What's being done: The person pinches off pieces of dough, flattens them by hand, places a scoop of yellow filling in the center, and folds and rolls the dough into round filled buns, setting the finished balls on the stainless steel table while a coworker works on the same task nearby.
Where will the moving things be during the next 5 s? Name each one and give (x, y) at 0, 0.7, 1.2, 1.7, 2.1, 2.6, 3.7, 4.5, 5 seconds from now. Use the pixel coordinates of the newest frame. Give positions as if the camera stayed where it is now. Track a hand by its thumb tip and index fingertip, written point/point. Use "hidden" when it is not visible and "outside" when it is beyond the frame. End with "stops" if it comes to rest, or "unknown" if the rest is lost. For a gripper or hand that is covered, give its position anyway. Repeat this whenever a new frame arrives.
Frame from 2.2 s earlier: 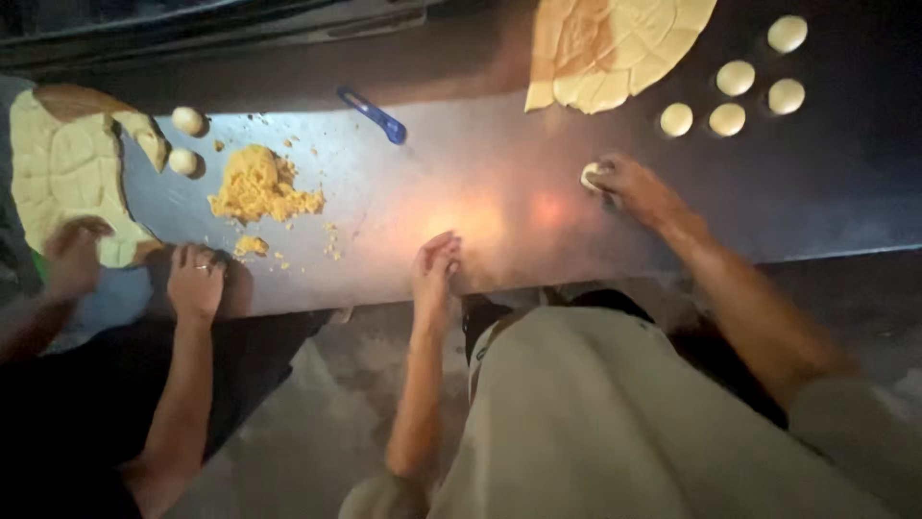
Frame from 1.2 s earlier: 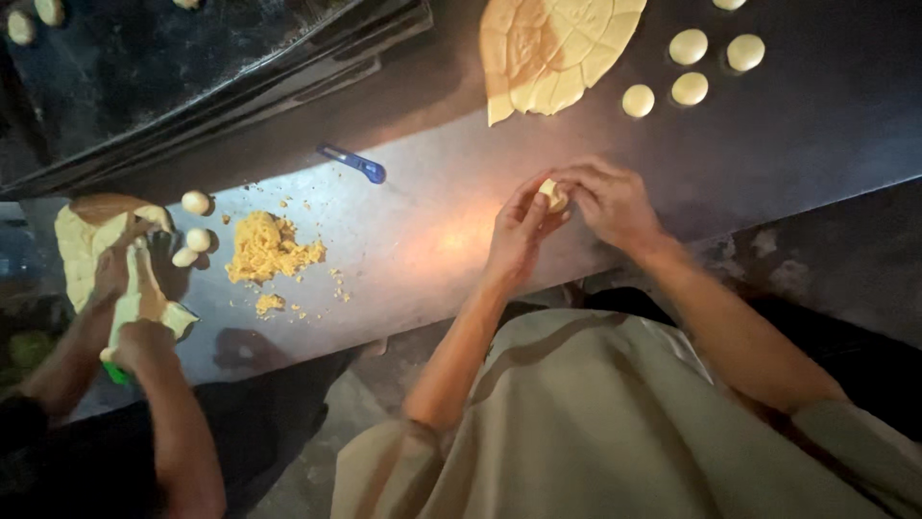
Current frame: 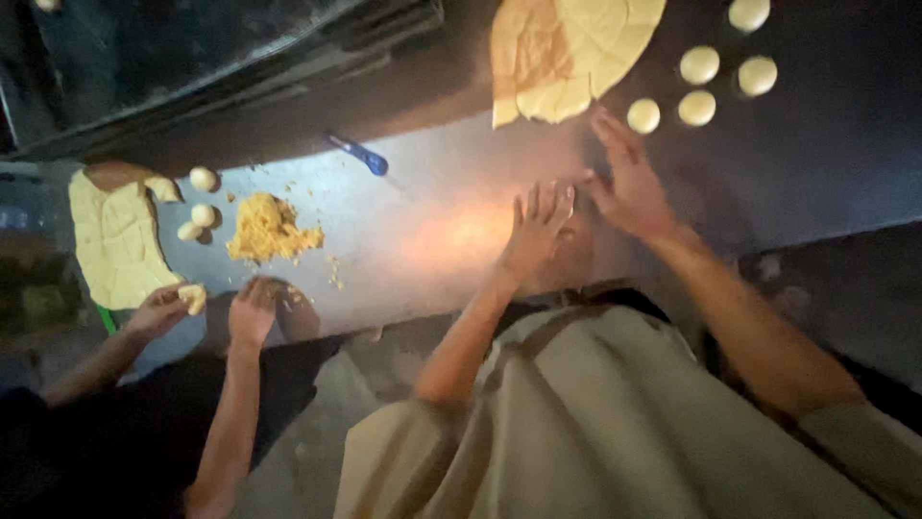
filled dough ball: (568, 202) (561, 210) (548, 192) (530, 168) (533, 167) (519, 172) outside outside outside
left hand: (566, 230)/(566, 193) (383, 298)/(375, 277) (416, 269)/(421, 251) (504, 185)/(514, 154) (524, 184)/(527, 147) (494, 183)/(512, 156) (457, 252)/(459, 235) (505, 73)/(482, 70) (490, 94)/(492, 87)
right hand: (584, 173)/(599, 125) (535, 224)/(534, 210) (548, 184)/(558, 173) (548, 202)/(568, 173) (546, 199)/(538, 173) (533, 194)/(527, 178) outside (763, 146)/(775, 135) (760, 149)/(772, 136)

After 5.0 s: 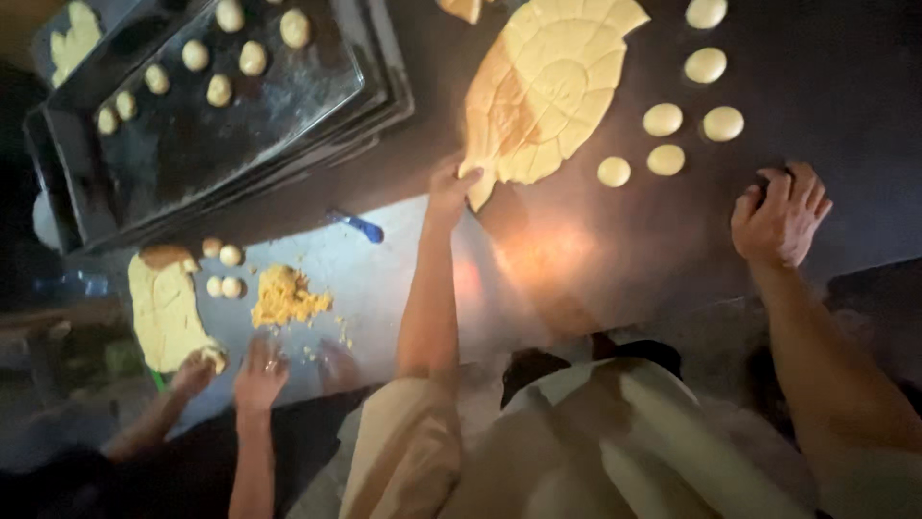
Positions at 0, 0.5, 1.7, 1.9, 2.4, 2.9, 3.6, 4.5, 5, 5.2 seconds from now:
piece of pale dough: (480, 187) (421, 340) (378, 423) (377, 421) (375, 418) (369, 412) (369, 404) (376, 393) (373, 377) (398, 350)
lump of yellow filling: hidden hidden (306, 299) (325, 301) (327, 302) (360, 282) hidden hidden (406, 298) (411, 290)
left hand: (483, 167)/(485, 159) (409, 332)/(411, 307) (377, 414)/(387, 405) (370, 409)/(377, 401) (363, 413)/(373, 406) (345, 404)/(369, 397) (350, 391)/(364, 390) (362, 388)/(368, 373) (353, 359)/(372, 365) (374, 341)/(391, 336)
right hand: (758, 194)/(768, 181) (753, 180)/(764, 167) (325, 311)/(312, 303) (337, 301)/(323, 297) (334, 302)/(330, 303) (359, 279)/(354, 278) (382, 287)/(379, 286) (395, 322)/(394, 318) (404, 302)/(405, 297) (412, 291)/(409, 284)

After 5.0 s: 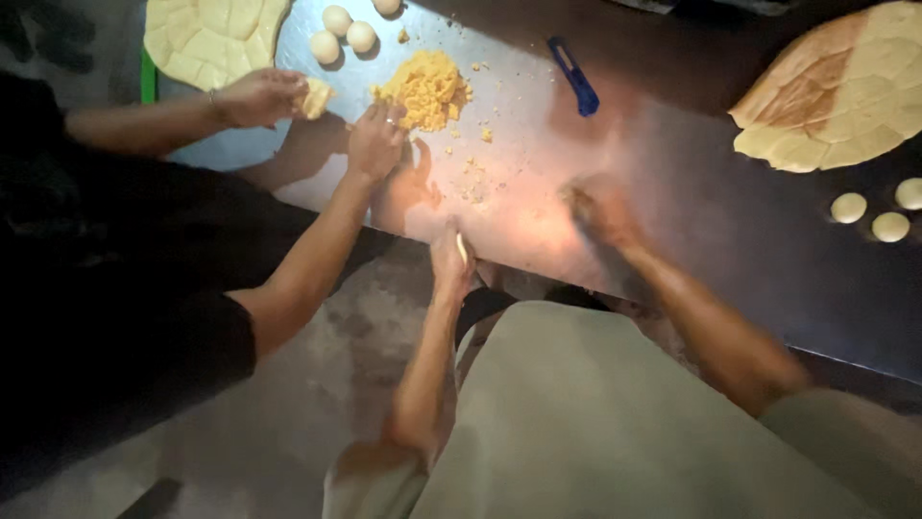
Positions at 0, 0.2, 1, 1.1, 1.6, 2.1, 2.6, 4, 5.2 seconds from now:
piece of pale dough: (462, 249) (509, 239) (712, 225) (712, 224) (702, 245) (705, 249) (691, 251) (703, 240) (721, 233)
lump of yellow filling: (571, 195) (591, 191) hidden hidden hidden hidden hidden hidden hidden
left hand: (452, 218)/(467, 237) (495, 215)/(503, 220) (691, 221)/(690, 205) (704, 227)/(705, 210) (700, 249)/(697, 230) (706, 254)/(713, 238) (687, 250)/(695, 232) (696, 247)/(691, 233) (645, 221)/(643, 202)
right hand: (568, 197)/(567, 193) (595, 193)/(592, 184) (741, 233)/(755, 204) (724, 232)/(724, 209) (715, 255)/(709, 243) (703, 251)/(697, 241) (702, 253)/(702, 239) (707, 254)/(718, 222) (729, 235)/(734, 230)

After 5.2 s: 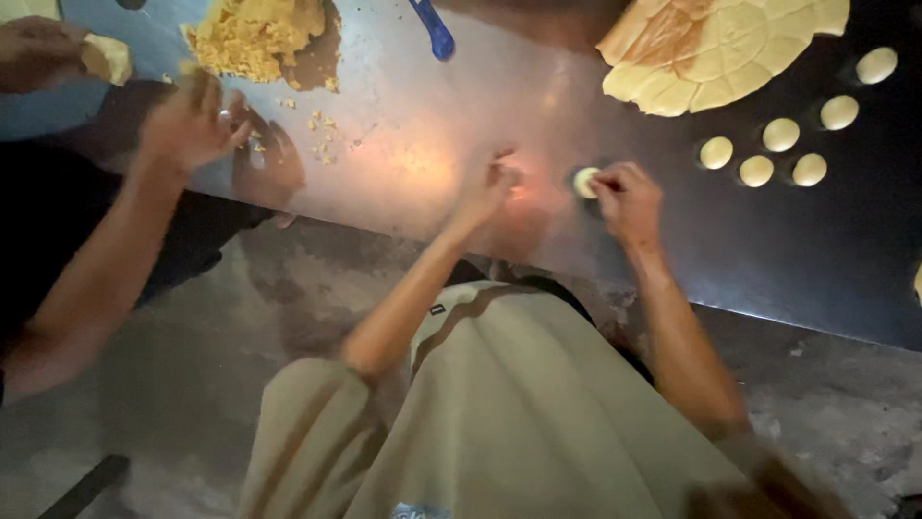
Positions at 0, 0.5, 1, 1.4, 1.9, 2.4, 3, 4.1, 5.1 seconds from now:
piece of pale dough: (586, 182) (610, 178) (621, 189) (608, 207) (596, 218) (586, 198) (585, 192) hidden (865, 142)
left hand: (513, 172)/(514, 151) (470, 201)/(472, 190) (606, 201)/(626, 170) (600, 204)/(618, 198) (585, 215)/(593, 196) (581, 203)/(583, 182) (583, 187)/(603, 195) (569, 184)/(584, 180) (668, 12)/outside
right hand: (594, 184)/(598, 179) (609, 181)/(607, 168) (631, 204)/(635, 189) (633, 228)/(633, 210) (612, 234)/(611, 219) (641, 214)/(659, 176) (636, 163)/(640, 113) unknown

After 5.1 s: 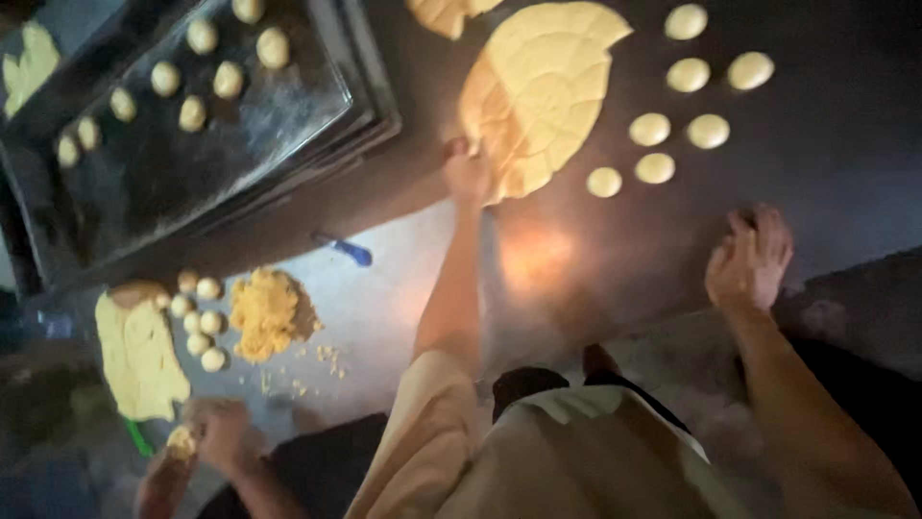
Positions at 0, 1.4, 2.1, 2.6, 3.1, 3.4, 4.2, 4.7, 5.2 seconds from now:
piece of pale dough: (475, 153) (383, 423) (382, 465) (361, 389) (427, 286) (490, 272) (514, 296) (512, 297) (506, 284)
lump of yellow filling: hidden hidden (257, 284) (336, 297) hidden hidden hidden hidden hidden
left hand: (484, 128)/(460, 129) (360, 413)/(365, 392) (362, 467)/(373, 448) (362, 394)/(360, 376) (423, 297)/(427, 280) (478, 281)/(475, 256) (502, 295)/(498, 277) (504, 306)/(506, 297) (501, 299)/(502, 282)
right hand: (730, 241)/(736, 218) (516, 268)/(497, 256) (253, 278)/(243, 275) (338, 296)/(332, 287) (429, 299)/(418, 274) (496, 272)/(489, 254) (515, 286)/(510, 272) (520, 301)/(514, 290) (512, 281)/(512, 269)

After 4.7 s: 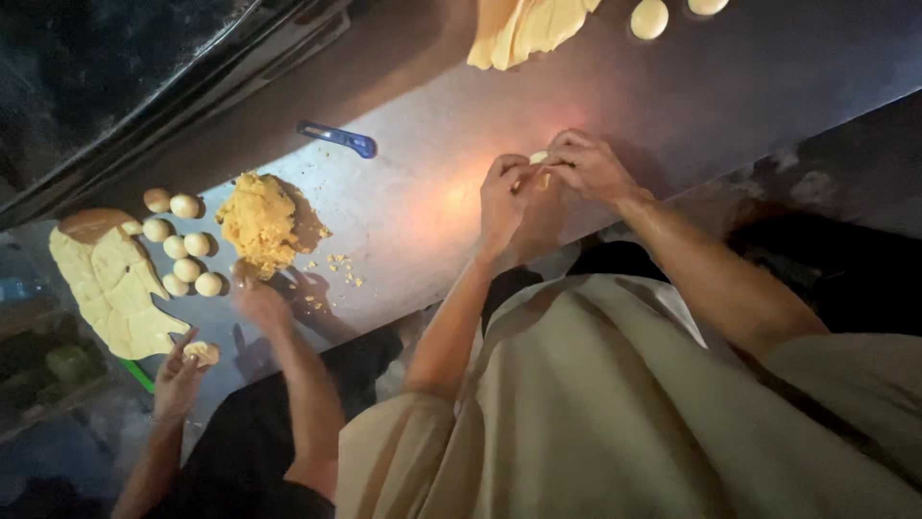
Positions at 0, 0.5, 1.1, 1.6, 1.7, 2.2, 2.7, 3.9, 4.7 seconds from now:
piece of pale dough: (540, 167) (532, 152) (534, 156) (555, 133) (594, 119) (594, 118) (587, 118) (586, 108) (603, 128)
left hand: (533, 178)/(535, 167) (529, 170)/(530, 149) (520, 162)/(524, 142) (471, 188)/(472, 160) (439, 203)/(441, 182) (459, 256)/(454, 239) (470, 281)/(461, 270) (418, 277)/(416, 265) (425, 303)/(419, 293)
right hand: (548, 171)/(541, 159) (539, 149)/(537, 135) (537, 155)/(533, 147) (559, 138)/(558, 132) (587, 122)/(587, 111) (596, 118)/(591, 110) (593, 114)/(586, 108) (587, 126)/(588, 109) (586, 136)/(583, 120)

